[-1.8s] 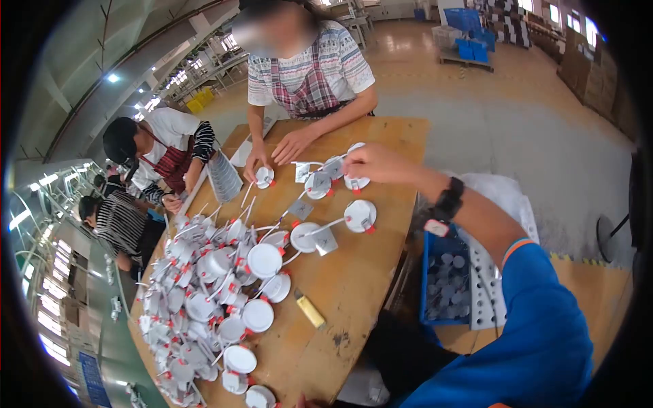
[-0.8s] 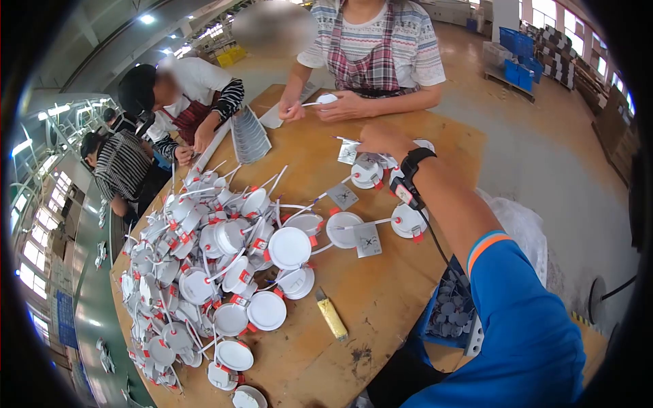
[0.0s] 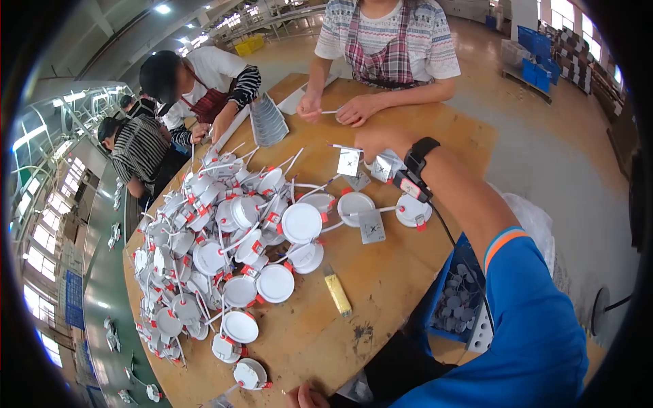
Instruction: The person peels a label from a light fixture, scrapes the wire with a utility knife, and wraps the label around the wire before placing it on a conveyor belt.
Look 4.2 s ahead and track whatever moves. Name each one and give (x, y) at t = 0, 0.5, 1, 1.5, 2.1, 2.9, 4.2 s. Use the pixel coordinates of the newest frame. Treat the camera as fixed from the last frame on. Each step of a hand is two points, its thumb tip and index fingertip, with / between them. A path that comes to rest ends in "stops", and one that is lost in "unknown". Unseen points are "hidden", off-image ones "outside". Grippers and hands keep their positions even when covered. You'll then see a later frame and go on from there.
bunch of white downlights with tags: (388, 166) (428, 128) outside hidden hidden hidden hidden
white downlight with red clips: (413, 209) (413, 209) (413, 209) (413, 209) (413, 209) outside hidden
left hand: (308, 391)/(306, 383) (310, 391)/(305, 384) outside outside outside outside (215, 399)/(220, 398)
right hand: (370, 166)/(365, 159) (412, 101)/(413, 94) outside unknown

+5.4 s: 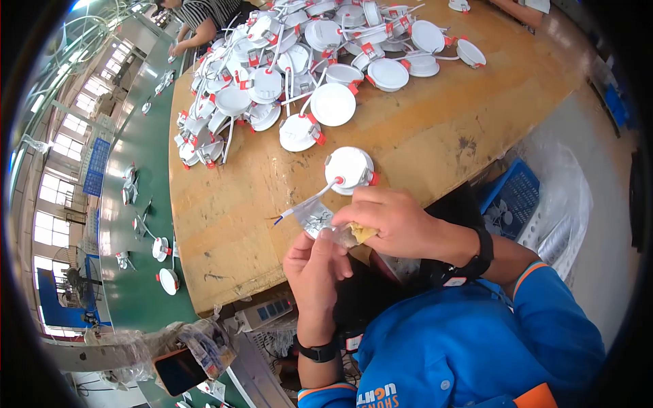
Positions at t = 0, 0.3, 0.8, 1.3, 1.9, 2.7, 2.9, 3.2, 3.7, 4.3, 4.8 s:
white downlight with red clips and silver label: (349, 170) (338, 180) (390, 276) (412, 282) (422, 276) (349, 139) (326, 161) (331, 164) (330, 185) stops
yellow utility knife: (361, 233) (364, 191) (380, 150) (420, 214) (418, 216) (422, 145) (419, 178) (424, 195) (423, 219) (425, 232) (408, 238)
left hand: (322, 232)/(333, 233) (319, 239)/(291, 236) (353, 213)/(357, 200) (349, 240)/(380, 236) (356, 237)/(392, 231) (344, 182)/(346, 169) (348, 199)/(350, 190) (356, 209)/(359, 200) (391, 244)/(390, 230) (395, 241)/(387, 237) (378, 254)/(377, 242)
right hand: (358, 231)/(341, 219) (344, 208)/(341, 194) (361, 180)/(361, 177) (411, 201)/(396, 212) (401, 234)/(395, 233) (397, 147)/(393, 143) (399, 176)/(391, 183) (406, 200)/(397, 203) (406, 226)/(402, 228) (406, 237)/(399, 233) (390, 245)/(388, 233)

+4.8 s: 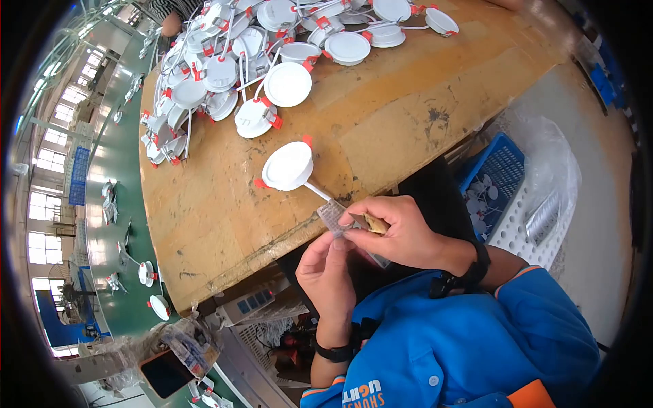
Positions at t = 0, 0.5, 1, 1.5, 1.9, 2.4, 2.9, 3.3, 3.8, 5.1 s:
white downlight with red clips and silver label: (287, 166) (290, 167) (289, 168) (285, 172) (283, 173) (285, 172) (287, 172) (287, 171) (285, 171) (374, 267)
yellow utility knife: (374, 222) (373, 231) (374, 233) (384, 215) (383, 212) (391, 208) (380, 211) (374, 211) (373, 196) (388, 208)
left hand: (339, 243)/(338, 230) (337, 246)/(337, 235) (340, 241)/(335, 234) (353, 238)/(347, 234) (353, 238)/(350, 235) (359, 241)/(359, 232) (359, 237)/(357, 235) (351, 238)/(348, 237) (346, 219)/(324, 205) (338, 219)/(356, 202)
right hand: (352, 233)/(348, 220) (353, 242)/(349, 221) (353, 244)/(353, 226) (362, 233)/(359, 231) (362, 233)/(360, 233) (372, 231)/(374, 231) (368, 233)/(373, 233) (365, 237)/(370, 236) (367, 225)/(371, 224) (383, 221)/(381, 204)

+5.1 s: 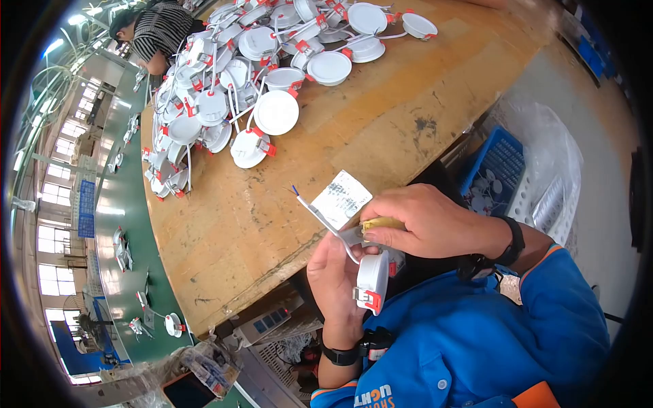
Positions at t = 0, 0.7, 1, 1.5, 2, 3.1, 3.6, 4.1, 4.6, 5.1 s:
white downlight with red clips and silver label: (372, 280) (373, 276) (373, 276) (373, 279) (375, 275) (384, 309) (388, 308) (392, 313) stops
yellow utility knife: (380, 224) (380, 221) (379, 223) (381, 213) (398, 203) (408, 266) (404, 266) (408, 272) stops
left hand: (333, 239)/(350, 221) (335, 240)/(347, 220) (334, 237)/(349, 220) (332, 240)/(347, 221) (347, 247)/(343, 225) (385, 292)/(389, 281) (390, 290)/(394, 280) (398, 290)/(402, 283) stops
right hand: (376, 237)/(373, 221) (377, 234)/(374, 218) (376, 236)/(376, 219) (374, 228)/(377, 213) (378, 231)/(375, 189) (410, 275)/(421, 264) (412, 274)/(422, 263) (419, 276)/(431, 263) stops

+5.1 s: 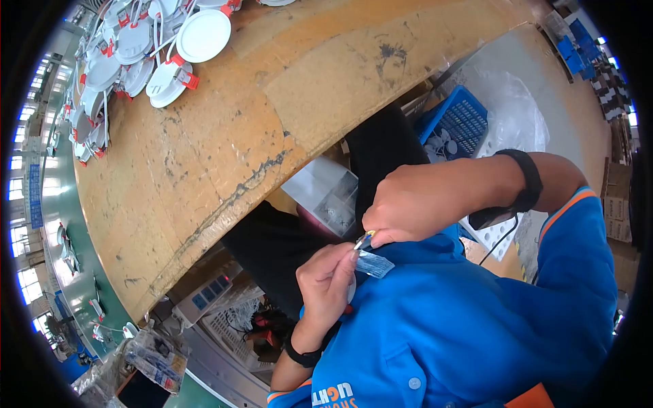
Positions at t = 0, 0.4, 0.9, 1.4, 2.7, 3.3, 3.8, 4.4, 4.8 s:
white downlight with red clips and silver label: (350, 291) (349, 289) (355, 295) (352, 293) (315, 301) (152, 120) (189, 119) (205, 116) (217, 117)
yellow utility knife: (370, 236) (367, 235) (379, 249) (387, 258) (369, 256) (232, 159) (269, 195) (294, 194) (323, 169)
left hand: (355, 254)/(357, 249) (349, 252)/(355, 246) (360, 254)/(360, 252) (358, 254)/(361, 250) (336, 270)/(333, 260) (150, 145)/(138, 149) (237, 213)/(222, 207) (266, 195)/(260, 189) (305, 184)/(298, 171)
right hand: (381, 246)/(394, 227) (377, 251)/(388, 234) (392, 261)/(403, 246) (396, 270)/(404, 252) (381, 281)/(395, 262) (204, 183)/(242, 162) (269, 219)/(292, 206) (331, 217)/(333, 209) (359, 186)/(369, 183)

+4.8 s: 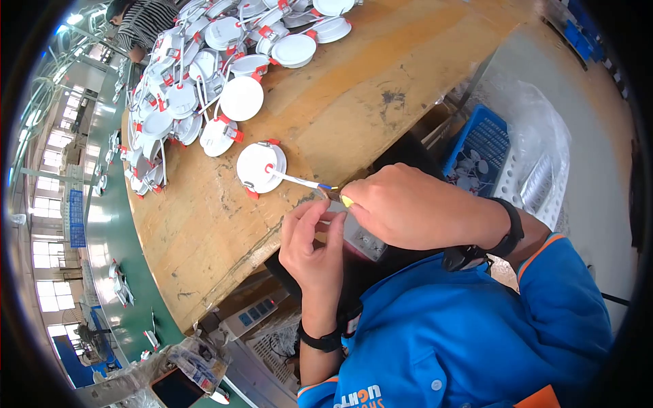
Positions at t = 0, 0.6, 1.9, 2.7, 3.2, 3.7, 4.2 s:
white downlight with red clips and silver label: (261, 167) (263, 166) (260, 165) (240, 171) (236, 170) (249, 158) (252, 158)
yellow utility knife: (347, 201) (342, 204) (339, 130) (352, 122) stops
left hand: (328, 212)/(322, 203) (329, 203)/(322, 194) (321, 191)/(323, 196) (311, 195)/(317, 192) (306, 188)/(313, 184) (303, 190)/(300, 196) (302, 189)/(305, 194)
right hand: (365, 211)/(374, 208) (365, 215)/(370, 209) (348, 147)/(343, 131) (321, 193)/(325, 184) (316, 187)/(320, 181) (317, 173)/(323, 168) (324, 181)/(329, 173)

